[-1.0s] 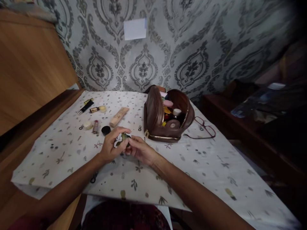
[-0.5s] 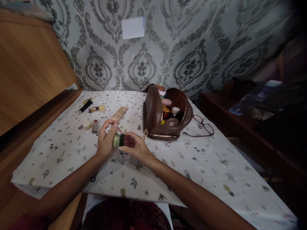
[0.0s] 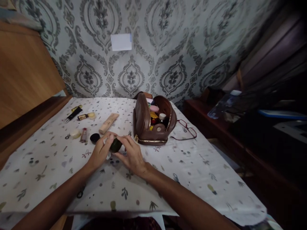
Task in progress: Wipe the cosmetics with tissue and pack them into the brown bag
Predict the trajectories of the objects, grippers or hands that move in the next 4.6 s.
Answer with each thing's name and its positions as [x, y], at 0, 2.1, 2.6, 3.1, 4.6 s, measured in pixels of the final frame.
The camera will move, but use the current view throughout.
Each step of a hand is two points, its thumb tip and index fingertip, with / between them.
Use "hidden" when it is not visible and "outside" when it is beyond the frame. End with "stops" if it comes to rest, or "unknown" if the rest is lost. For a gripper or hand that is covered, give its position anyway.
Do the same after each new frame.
green jar with dark lid: [116, 146] hidden [115, 152] [115, 144] [113, 150]
white tissue: [108, 153] [125, 148] [113, 135] hidden [103, 153]
left hand: [113, 134]/[118, 138] [130, 147]/[128, 132] [116, 131]/[122, 134] unknown

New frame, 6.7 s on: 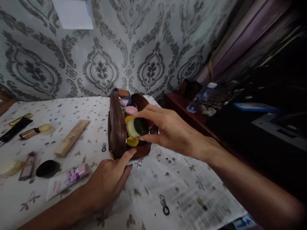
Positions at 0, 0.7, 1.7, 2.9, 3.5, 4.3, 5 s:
green jar with dark lid: [138, 127] [135, 135] [134, 131] stops
white tissue: hidden hidden [24, 184] [10, 182] outside [32, 191] [35, 206]
black cosmetic tube: [14, 130] [14, 130] [14, 130] [14, 130] [9, 125] [77, 170] [71, 185]
left hand: [129, 164]/[137, 152] [127, 159]/[138, 141] [28, 156]/[35, 151] [7, 153]/[20, 146] [5, 136]/outside [44, 193]/[54, 179] [76, 193]/[88, 178]
right hand: [139, 135]/[132, 121] [142, 134]/[140, 138] [101, 189]/[116, 200] [78, 185]/[79, 193] [79, 186]/[80, 191] [80, 187]/[73, 186] [83, 204]/[78, 207]

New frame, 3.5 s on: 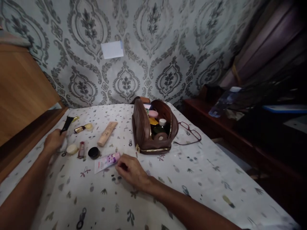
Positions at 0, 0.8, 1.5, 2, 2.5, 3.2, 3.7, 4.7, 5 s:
white tissue: [63, 146] [89, 164] [90, 175] [90, 183] [105, 191] [84, 184] [106, 192] [112, 177] [87, 175]
black cosmetic tube: [67, 124] [109, 160] [106, 170] [110, 171] [108, 172] [110, 173] [116, 175] [102, 159] [108, 171]
left hand: [71, 129]/[63, 136] [96, 166]/[100, 160] [118, 168]/[125, 160] [90, 172]/[86, 161] [96, 195]/[106, 183] [77, 187]/[89, 174] [98, 188]/[110, 180] [99, 191]/[112, 178] [80, 183]/[93, 164]
right hand: [117, 167]/[119, 170] [117, 169]/[112, 167] [119, 182]/[116, 183] [113, 184]/[112, 184] [113, 185]/[111, 185] [113, 184]/[108, 183] [112, 185]/[108, 186] [105, 191]/[111, 182] [106, 193]/[107, 183]

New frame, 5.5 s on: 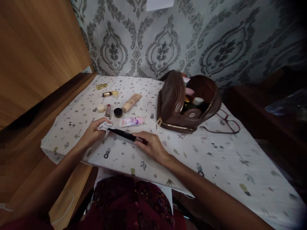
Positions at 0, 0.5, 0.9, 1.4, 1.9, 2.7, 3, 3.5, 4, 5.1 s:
white tissue: [104, 127] [111, 136] [137, 144] [108, 133] [117, 137] [133, 141] [116, 137] [127, 138] [139, 126] [146, 131]
black cosmetic tube: [127, 135] [128, 135] [118, 134] [127, 134] [128, 137] [136, 134] [131, 133] [143, 129] [158, 139] hidden
left hand: [106, 131]/[111, 125] [108, 138]/[116, 127] [126, 142]/[139, 132] [100, 138]/[113, 124] [115, 138]/[124, 133] [124, 140]/[134, 130] [109, 139]/[121, 129] [124, 140]/[134, 129] [144, 123]/[144, 116] [149, 127]/[144, 123]
right hand: [135, 142]/[130, 136] [139, 138]/[138, 136] [140, 138]/[138, 139] [138, 137]/[137, 136] [138, 139]/[134, 140] [139, 131]/[144, 137] [140, 131]/[142, 133] [142, 131]/[141, 129] [154, 146]/[154, 142] [206, 82]/[207, 89]

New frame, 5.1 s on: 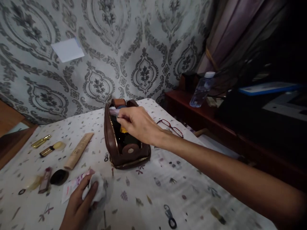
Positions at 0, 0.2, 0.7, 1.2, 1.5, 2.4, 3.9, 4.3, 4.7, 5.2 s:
white tissue: [96, 188] [97, 188] [98, 188] [91, 196] [56, 189] [49, 151] [47, 187] [38, 192] [65, 214] [71, 213]
small round black jar: [59, 177] [59, 177] [59, 177] [59, 177] [59, 177] [59, 177] [59, 177] [54, 179] [84, 194] [88, 190]
left hand: [96, 183]/[95, 173] [95, 181]/[96, 173] [98, 183]/[100, 177] [92, 187]/[97, 185] [56, 185]/[64, 179] [48, 155]/[52, 148] [56, 183]/[58, 176] [51, 187]/[54, 176] [78, 212]/[81, 188] [88, 206]/[97, 185]
right hand: [118, 119]/[121, 126] [118, 125]/[119, 129] [118, 125]/[114, 118] [103, 198]/[106, 207] [88, 213]/[92, 225] [77, 205]/[75, 213] [82, 186]/[76, 188] [87, 200]/[79, 194] [78, 215]/[78, 192] [83, 215]/[77, 202]

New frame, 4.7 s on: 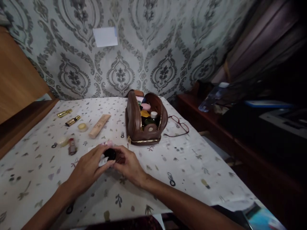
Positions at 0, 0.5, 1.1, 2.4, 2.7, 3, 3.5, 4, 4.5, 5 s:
white tissue: [103, 160] [107, 160] [112, 160] [111, 162] [110, 161] [105, 161] stops
small round black jar: [110, 154] [113, 153] [118, 151] [116, 154] [115, 156] [110, 158] stops
left hand: [112, 160]/[113, 148] [121, 158]/[128, 146] [116, 146]/[121, 146] [116, 150]/[118, 148] [113, 147]/[112, 152] [111, 145]/[107, 151] [112, 145]/[111, 152] [114, 147]/[113, 154] [111, 143]/[111, 152] [112, 145]/[111, 156]
right hand: [109, 164]/[109, 150] [114, 165]/[110, 156] [113, 158]/[113, 143] [117, 159]/[112, 147] [113, 163]/[111, 149] [105, 167]/[109, 153] [107, 165]/[111, 150] stops

